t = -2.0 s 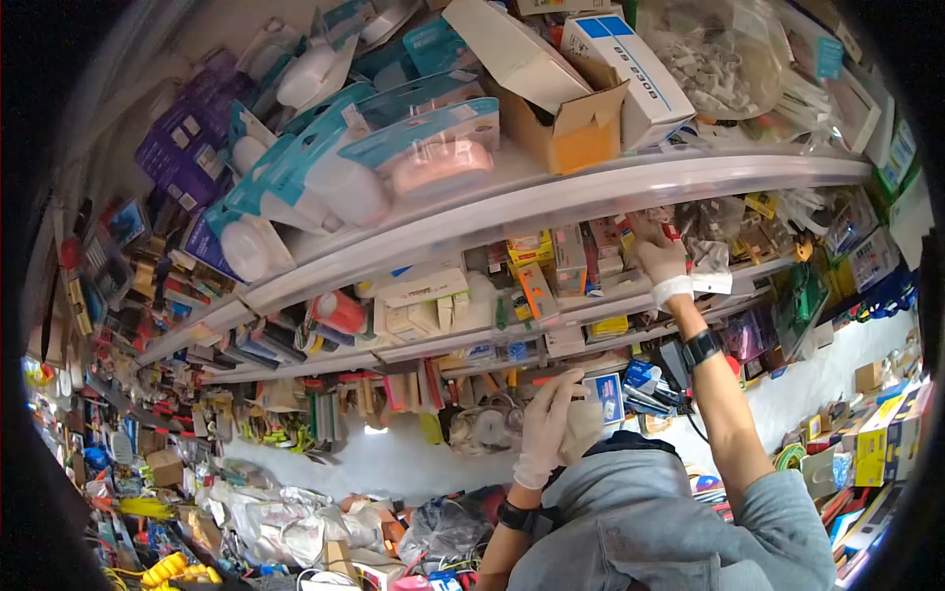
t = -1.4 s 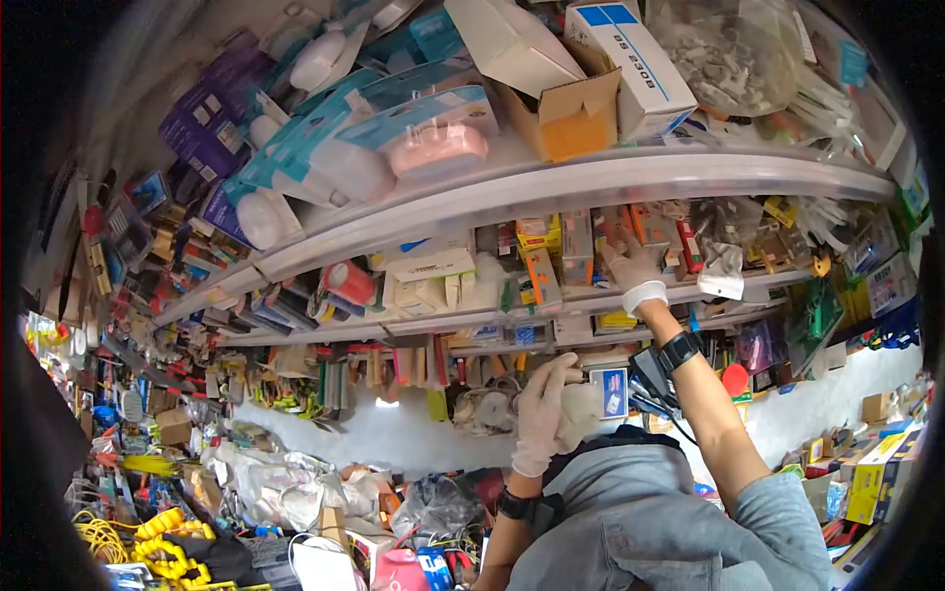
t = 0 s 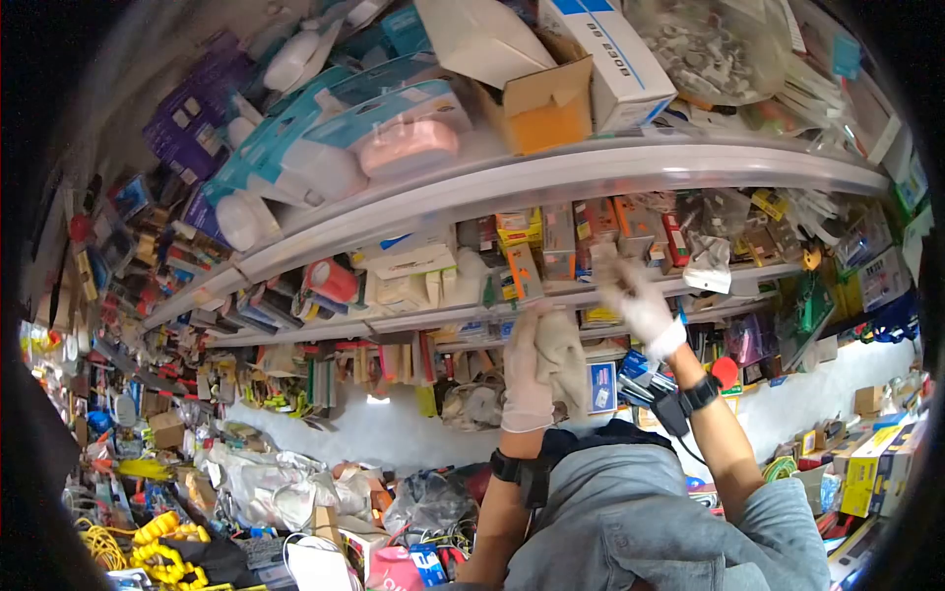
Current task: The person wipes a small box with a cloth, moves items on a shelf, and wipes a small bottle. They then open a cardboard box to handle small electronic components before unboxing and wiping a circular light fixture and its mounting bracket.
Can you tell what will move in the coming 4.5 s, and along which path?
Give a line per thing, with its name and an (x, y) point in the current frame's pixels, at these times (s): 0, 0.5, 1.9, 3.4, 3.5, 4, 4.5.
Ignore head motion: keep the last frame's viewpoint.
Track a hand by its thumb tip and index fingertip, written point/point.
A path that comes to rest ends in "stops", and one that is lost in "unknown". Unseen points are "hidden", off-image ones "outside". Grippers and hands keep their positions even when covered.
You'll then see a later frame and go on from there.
off-white wiping cloth: (561, 355) (652, 337) (702, 268) (708, 242) stops
orange and grey box: (523, 272) (523, 272) (523, 272) (520, 272) (519, 273) (604, 236) (611, 218)
slim box with yellow, red and blue label: hidden hidden hidden (671, 264) (678, 268) (685, 271) (701, 285)
left hand: (529, 312)/(546, 305) (627, 332)/(611, 294) (600, 366)/(602, 351) (546, 285)/(511, 285) (538, 293)/(506, 289) (622, 266)/(589, 252) (632, 235)/(592, 231)
right hand: (600, 297)/(604, 258) (671, 329)/(660, 314) (705, 248)/(717, 218) (681, 270)/(683, 262) (686, 276)/(688, 268) (694, 278)/(691, 265) (712, 291)/(707, 277)

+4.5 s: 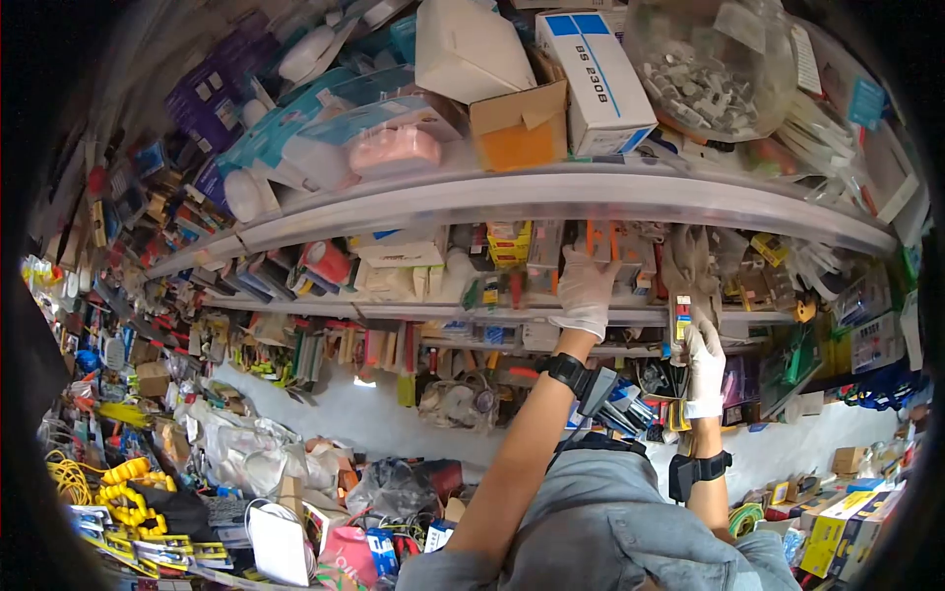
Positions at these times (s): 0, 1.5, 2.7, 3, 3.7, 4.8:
slim box with yellow, red and blue label: (681, 321) (638, 321) (644, 320) (619, 284) (574, 246) (570, 262)
small green packaged tool: (490, 294) (488, 292) (574, 251) (574, 248) hidden hidden
left hand: (618, 260)/(580, 251) (478, 302)/(469, 297) (557, 265)/(566, 265) (555, 266)/(564, 266) (570, 276)/(574, 266) (467, 315)/(470, 315)
right hand: (690, 328)/(688, 313) (645, 327)/(645, 309) (652, 327)/(653, 310) (628, 286)/(630, 271) (574, 245)/(593, 230) (576, 329)/(578, 312)

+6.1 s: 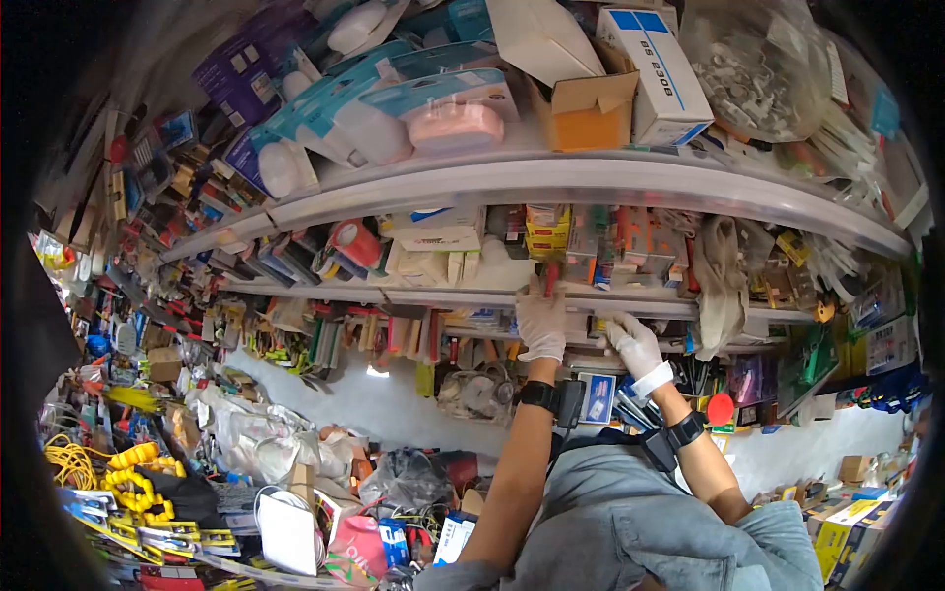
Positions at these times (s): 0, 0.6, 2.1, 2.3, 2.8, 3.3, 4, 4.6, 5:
off-white wiping cloth: (722, 284) (722, 284) (714, 283) (715, 291) (634, 365) (548, 386) (543, 392) (540, 387) (528, 394)
small red packaged tool: (551, 276) (572, 310) hidden hidden hidden hidden hidden hidden hidden
slim grey box with yellow sticker: hidden hidden hidden hidden hidden (650, 261) (651, 261) (625, 303) (576, 340)
left hand: (559, 289)/(529, 276) (574, 328)/(558, 307) (581, 351)/(564, 325) (590, 351)/(584, 331) (622, 392)/(606, 325) (544, 389)/(544, 374) (538, 397)/(536, 384) (530, 392)/(528, 379) (519, 396)/(515, 372)
right hand: (609, 324)/(600, 320) (591, 332)/(593, 306) (717, 267)/(728, 259) (727, 273)/(736, 267) (640, 352)/(643, 339) (642, 282)/(643, 273) (655, 285)/(646, 267) (627, 313)/(633, 306) (588, 353)/(559, 331)

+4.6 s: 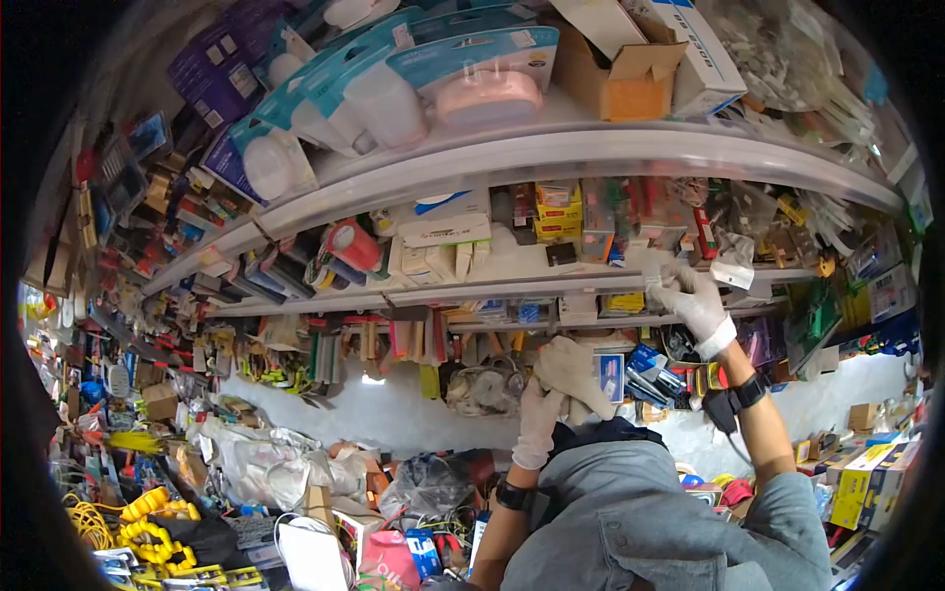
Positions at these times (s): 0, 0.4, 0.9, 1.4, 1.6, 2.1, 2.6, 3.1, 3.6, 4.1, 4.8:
off-white wiping cloth: (571, 374) (565, 383) (540, 390) (625, 381) (676, 361) (765, 323) (766, 359) (735, 356) (674, 267) (670, 264) (679, 262)
slim grey box with yellow sticker: (653, 276) (629, 318) (615, 336) (710, 335) (732, 336) (759, 316) (754, 319) (734, 327) (727, 317) (742, 320) (731, 295)
left hand: (561, 381)/(555, 367) (554, 386)/(544, 361) (526, 390)/(529, 370) (607, 378)/(605, 340) (647, 357)/(642, 308) (721, 337)/(720, 265) (733, 376)/(753, 331) (712, 375)/(722, 343) (653, 270)/(651, 248) (664, 280)/(656, 277) (665, 279)/(658, 255)
right hand: (656, 287)/(657, 279) (642, 330)/(602, 312) (627, 356)/(593, 324) (722, 355)/(694, 320) (740, 350)/(717, 322) (746, 353)/(750, 309) (748, 348)/(757, 311) (735, 353)/(734, 324) (733, 340)/(732, 316) (751, 343)/(749, 323) (742, 315)/(741, 291)

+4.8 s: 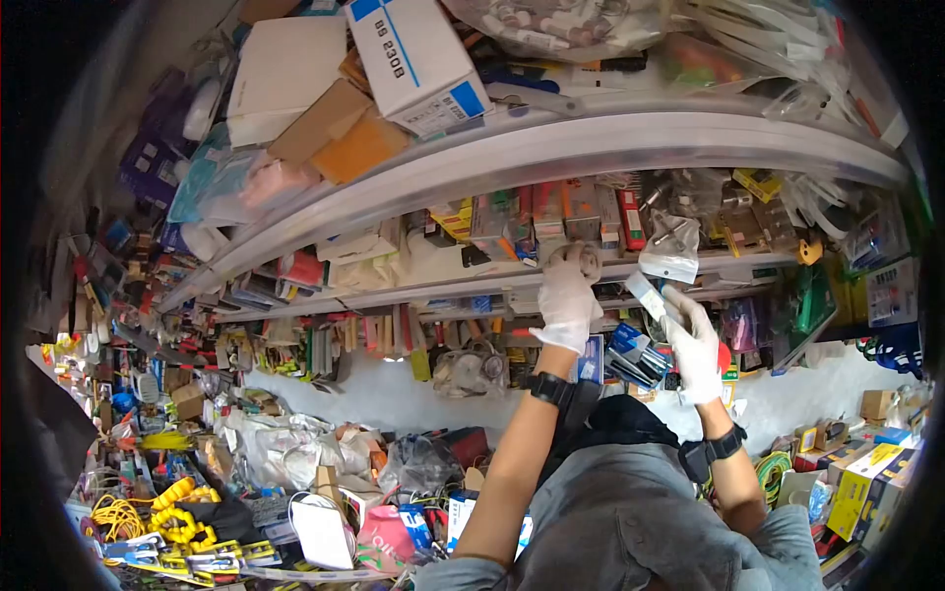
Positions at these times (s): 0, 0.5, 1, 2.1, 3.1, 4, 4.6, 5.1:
off-white wiping cloth: (577, 263) (522, 388) (494, 399) (423, 402) (417, 394) (376, 397) (373, 403) (372, 392)
slim grey box with yellow sticker: (648, 298) (586, 230) hidden hidden hidden hidden hidden hidden
small black padlock: (474, 256) (474, 256) (474, 256) hidden (436, 260) (370, 374) (378, 393) (361, 387)
left hand: (579, 277)/(572, 250) (514, 384)/(506, 363) (488, 396)/(478, 377) (416, 400)/(411, 381) (408, 391)/(403, 372) (366, 388)/(372, 361) (378, 409)/(372, 380) (339, 406)/(359, 388)
right hand: (666, 321)/(669, 291) (594, 264)/(576, 245) (509, 297)/(504, 278) (485, 260)/(483, 244) (440, 270)/(442, 242) (373, 410)/(352, 390) (383, 422)/(361, 392) (414, 423)/(423, 379)

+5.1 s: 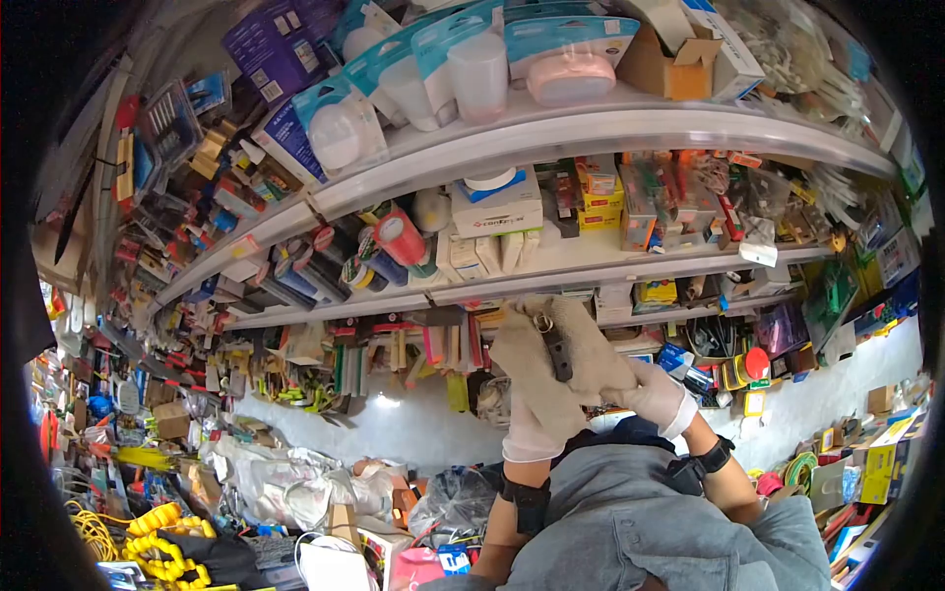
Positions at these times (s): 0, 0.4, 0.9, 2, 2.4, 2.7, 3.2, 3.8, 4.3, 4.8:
off-white wiping cloth: (554, 362) (568, 346) (541, 371) (541, 363) (541, 379) (512, 393) (526, 403) (504, 415) stops
small black padlock: (557, 349) hidden hidden (577, 342) (646, 281) (695, 252) (602, 259) (603, 240) stops
left hand: (513, 382)/(549, 353) (566, 372)/(533, 334) (556, 370)/(523, 338) (552, 349)/(536, 325) (532, 370)/(516, 346) (533, 384)/(511, 371) (529, 400)/(510, 377) (505, 410)/(486, 388) (495, 398)/(481, 374) (494, 414)/(476, 387)
right hand: (605, 393)/(604, 346) (593, 383)/(602, 336) (565, 378)/(564, 347) (596, 343)/(593, 340) (661, 285)/(657, 288) (704, 256)/(701, 258) (613, 254)/(614, 262) (606, 245)/(613, 246) (609, 211)/(627, 183) (600, 172)/(620, 157)

